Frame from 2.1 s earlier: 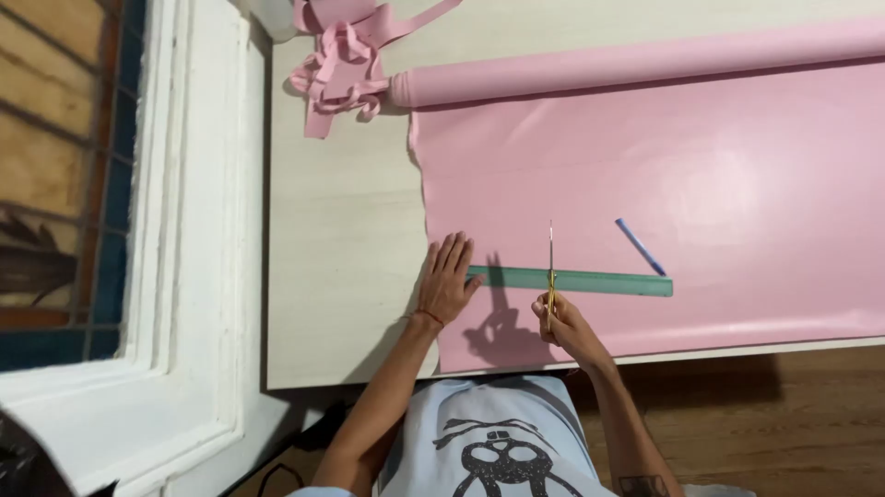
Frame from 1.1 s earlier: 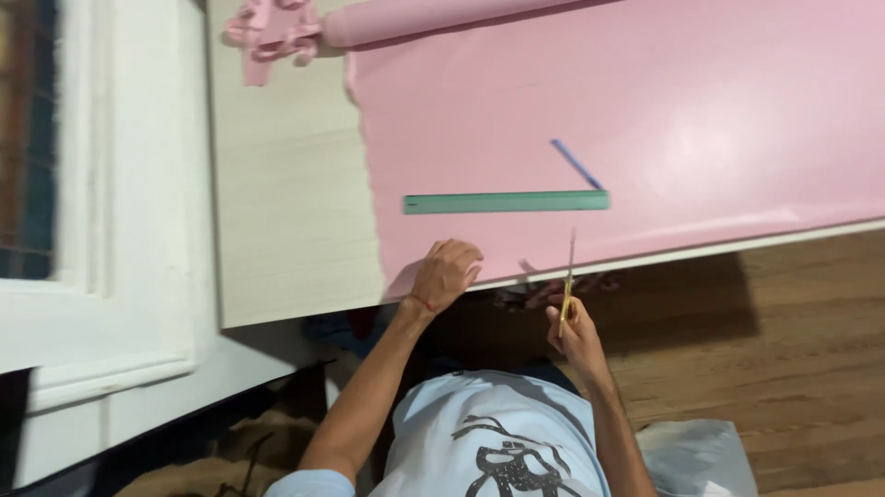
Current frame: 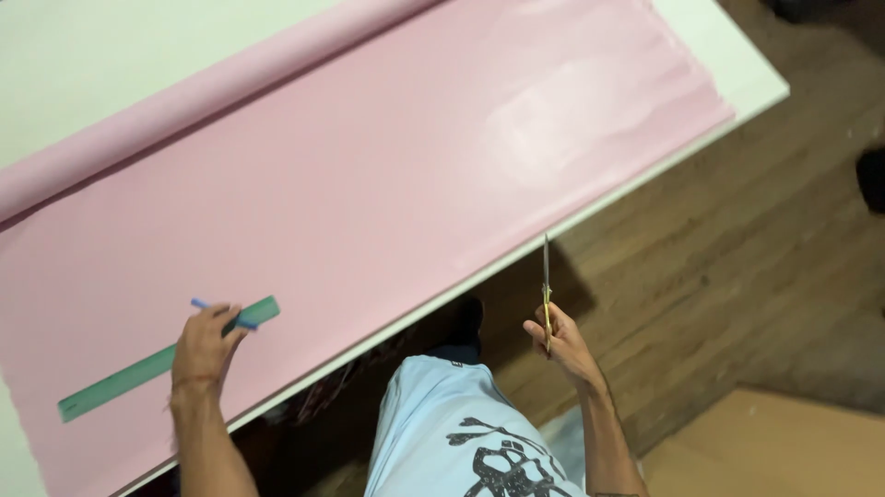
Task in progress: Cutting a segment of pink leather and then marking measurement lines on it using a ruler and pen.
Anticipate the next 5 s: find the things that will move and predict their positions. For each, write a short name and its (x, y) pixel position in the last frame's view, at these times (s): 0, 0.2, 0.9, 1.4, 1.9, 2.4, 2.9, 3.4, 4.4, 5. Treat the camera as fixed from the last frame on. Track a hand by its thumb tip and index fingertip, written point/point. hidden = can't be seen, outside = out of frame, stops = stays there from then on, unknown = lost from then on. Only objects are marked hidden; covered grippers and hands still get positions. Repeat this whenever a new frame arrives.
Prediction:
gold-handled scissors: (546, 295) (575, 267) (653, 254) (668, 260) (659, 250) (661, 244) (659, 241) (659, 229) (650, 214) (651, 213)
green plastic ruler: (169, 359) (161, 386) (348, 281) (364, 293) stops
blue pen: (224, 315) (221, 334) (430, 251) (643, 171) stops
pink leather sheet on a roll: (346, 207) (346, 207) (346, 207) (346, 207) (437, 298) (444, 294) (446, 292) (450, 287) (449, 294) (447, 295)
left hand: (248, 330)/(238, 309) (235, 344)/(227, 328) (409, 255)/(410, 234) (649, 270)/(626, 246) (656, 256)/(652, 243) (658, 254)/(658, 241) (659, 254)/(660, 241) (664, 249)/(662, 236) (662, 249)/(661, 232) (663, 248)/(659, 242)
right hand: (526, 322)/(545, 328) (554, 293)/(571, 299) (673, 261)/(654, 286) (683, 262)/(683, 290) (677, 257)/(675, 284) (673, 258)/(666, 277) (678, 256)/(657, 274) (669, 245)/(653, 262) (669, 225)/(650, 254) (665, 228)/(638, 244)

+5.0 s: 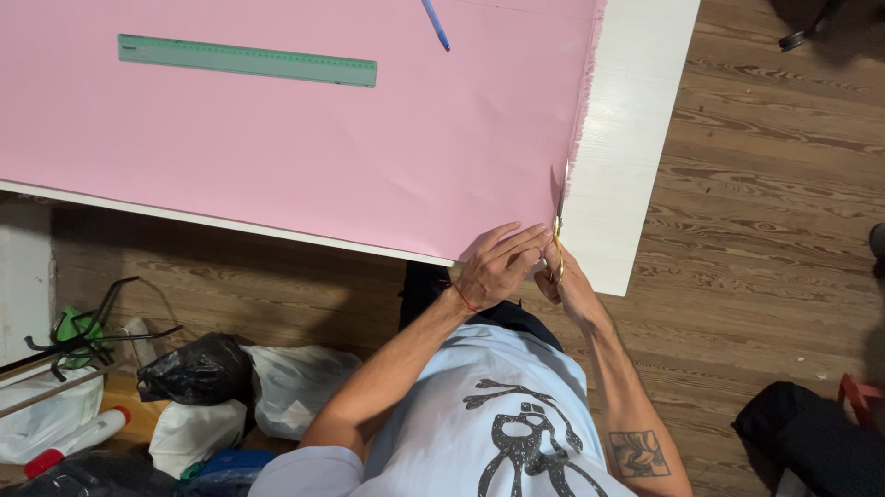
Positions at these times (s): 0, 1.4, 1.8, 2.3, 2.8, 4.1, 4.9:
gold-handled scissors: (557, 224) (561, 212) (562, 205) (563, 200) (564, 194) (568, 178) (560, 182)
left hand: (535, 257)/(537, 250) (529, 258)/(537, 253) (531, 261)/(539, 254) (532, 263)/(540, 253) (533, 264)/(543, 252) (534, 267)/(545, 253) (542, 242)/(565, 222)
right hand: (552, 242)/(528, 244) (550, 233)/(530, 243) (560, 218)/(535, 240) (564, 216)/(540, 238) (556, 212)/(541, 230) (567, 194)/(547, 220) (580, 197)/(558, 232)

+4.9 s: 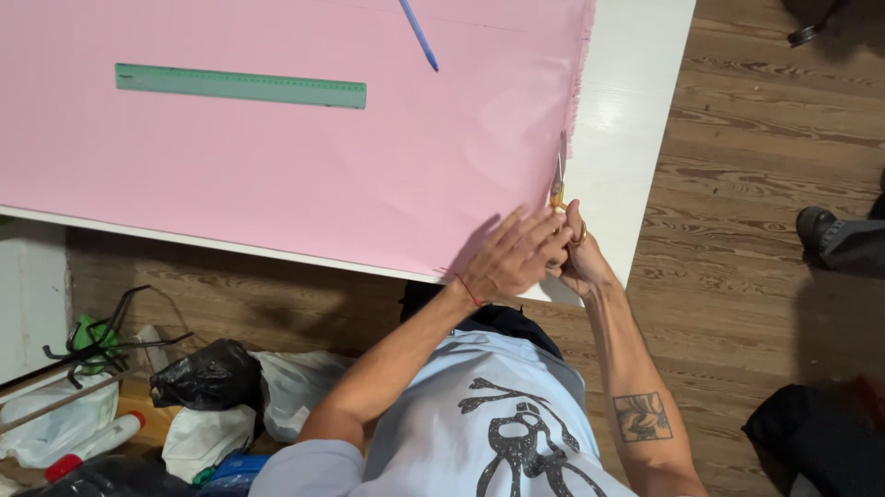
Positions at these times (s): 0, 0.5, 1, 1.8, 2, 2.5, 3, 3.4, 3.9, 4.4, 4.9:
gold-handled scissors: (559, 188) (544, 206) (528, 228) (536, 216) (539, 210) (546, 202) (547, 195) (548, 198) (559, 188) (561, 181) (561, 177)
pink leather sheet on a roll: (297, 131) (285, 102) (269, 73) (267, 68) (269, 68) (272, 69) (274, 68) (275, 62) (277, 61) (278, 67) (280, 69)
left hand: (542, 248)/(564, 229) (499, 215)/(523, 188) (504, 203)/(508, 190) (517, 200)/(523, 192) (518, 199)/(525, 188) (521, 200)/(527, 189) (524, 198)/(529, 188) (524, 198)/(532, 186) (526, 194)/(536, 183) stops
right hand: (579, 202)/(558, 237) (561, 214)/(538, 241) (532, 239)/(509, 267) (537, 227)/(526, 254) (539, 222)/(530, 248) (542, 218)/(526, 237) (538, 211)/(519, 223) (537, 210)/(523, 225) (543, 216)/(534, 194) (550, 203)/(536, 202) (548, 199)/(535, 202)

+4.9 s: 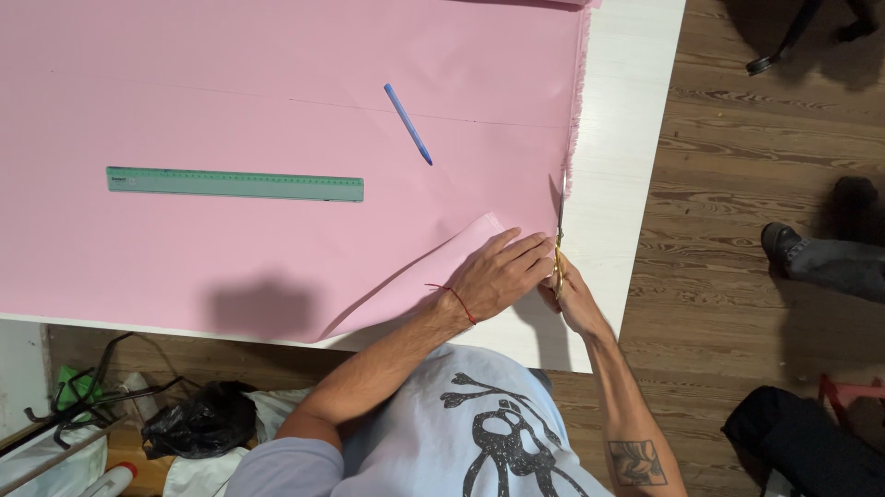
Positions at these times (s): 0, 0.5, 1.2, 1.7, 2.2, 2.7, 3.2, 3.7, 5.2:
gold-handled scissors: (559, 240) (562, 231) (564, 225) (567, 222) (566, 215) (567, 215) (568, 209) (569, 204) (574, 185)
right hand: (548, 262)/(534, 263) (563, 258)/(536, 253) (560, 254)/(548, 261) (571, 244)/(544, 248) (566, 234)/(551, 253) (563, 237)/(544, 250) (566, 230)/(555, 250) (570, 222)/(551, 245) (567, 205)/(550, 224)

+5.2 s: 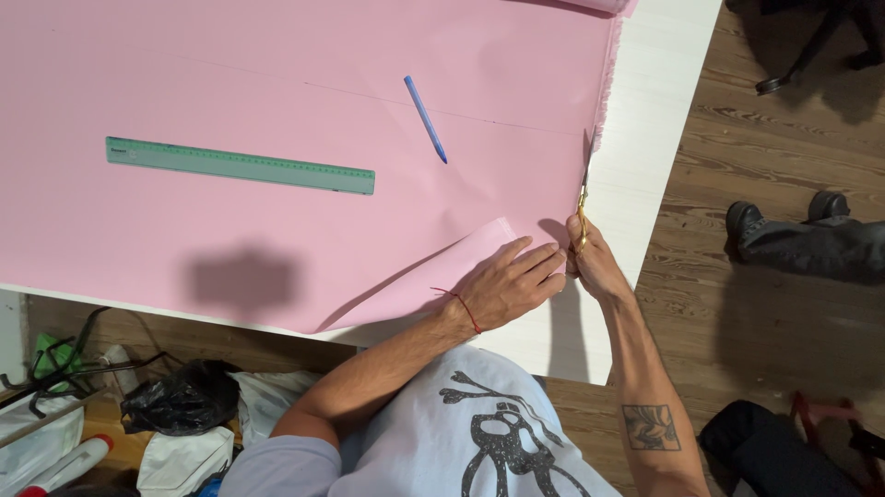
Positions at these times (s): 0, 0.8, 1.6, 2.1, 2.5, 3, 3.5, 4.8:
gold-handled scissors: (584, 195) (584, 189) (594, 175) (604, 162) (604, 154) (614, 141) (671, 136) (762, 218)
pink leather sheet on a roll: (301, 149) (302, 149) (305, 139) (308, 133) (306, 133) (309, 134) (307, 136) (377, 110)
left hand: (547, 283)/(550, 274) (548, 286)/(547, 277) (550, 290)/(550, 285) (551, 290)/(552, 283) (552, 291)/(553, 284) (550, 291)/(553, 287) (547, 291)/(549, 284) (597, 419)/(593, 381)
right hand: (575, 215)/(555, 231) (583, 207)/(560, 227) (588, 192)/(563, 195) (590, 177)/(565, 198) (595, 169)/(578, 166) (591, 154)/(560, 168) (646, 134)/(629, 159) (705, 187)/(700, 196)

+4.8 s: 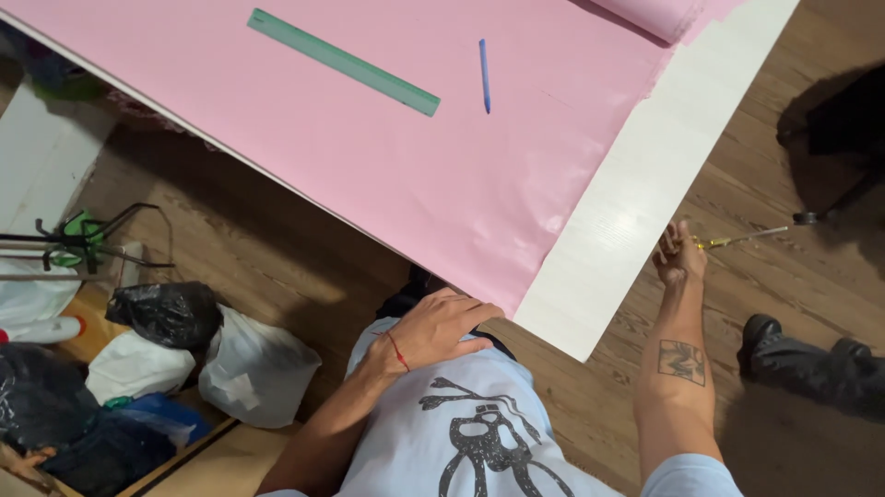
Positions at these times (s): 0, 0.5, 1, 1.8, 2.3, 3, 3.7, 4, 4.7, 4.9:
gold-handled scissors: (719, 243) (804, 258) (608, 102) outside stops
green plastic ruler: (344, 62) (344, 62) (344, 62) (481, 63) (550, 94) (552, 99) (556, 98) (566, 123) (585, 135) (582, 132)
blue pen: (485, 76) (485, 76) (485, 76) (555, 150) (554, 176) (543, 171) (560, 175) (637, 165) (533, 127) (531, 124)
left hand: (488, 350)/(498, 312) (484, 343)/(496, 313) (399, 182)/(415, 156) (417, 115)/(420, 68) (477, 131)/(482, 86) (470, 125)/(474, 79) (472, 132)/(476, 84) (489, 163)/(499, 112) (515, 197)/(518, 155) (514, 197)/(517, 157)
right hand: (684, 222)/(677, 230) (778, 251)/(764, 253) (603, 151)/(615, 150) (555, 156)/(565, 151) (562, 184)/(580, 167) (562, 177)/(567, 173) (573, 180)/(589, 163) (628, 173)/(629, 172) (502, 108)/(518, 111) (500, 103)/(517, 108)

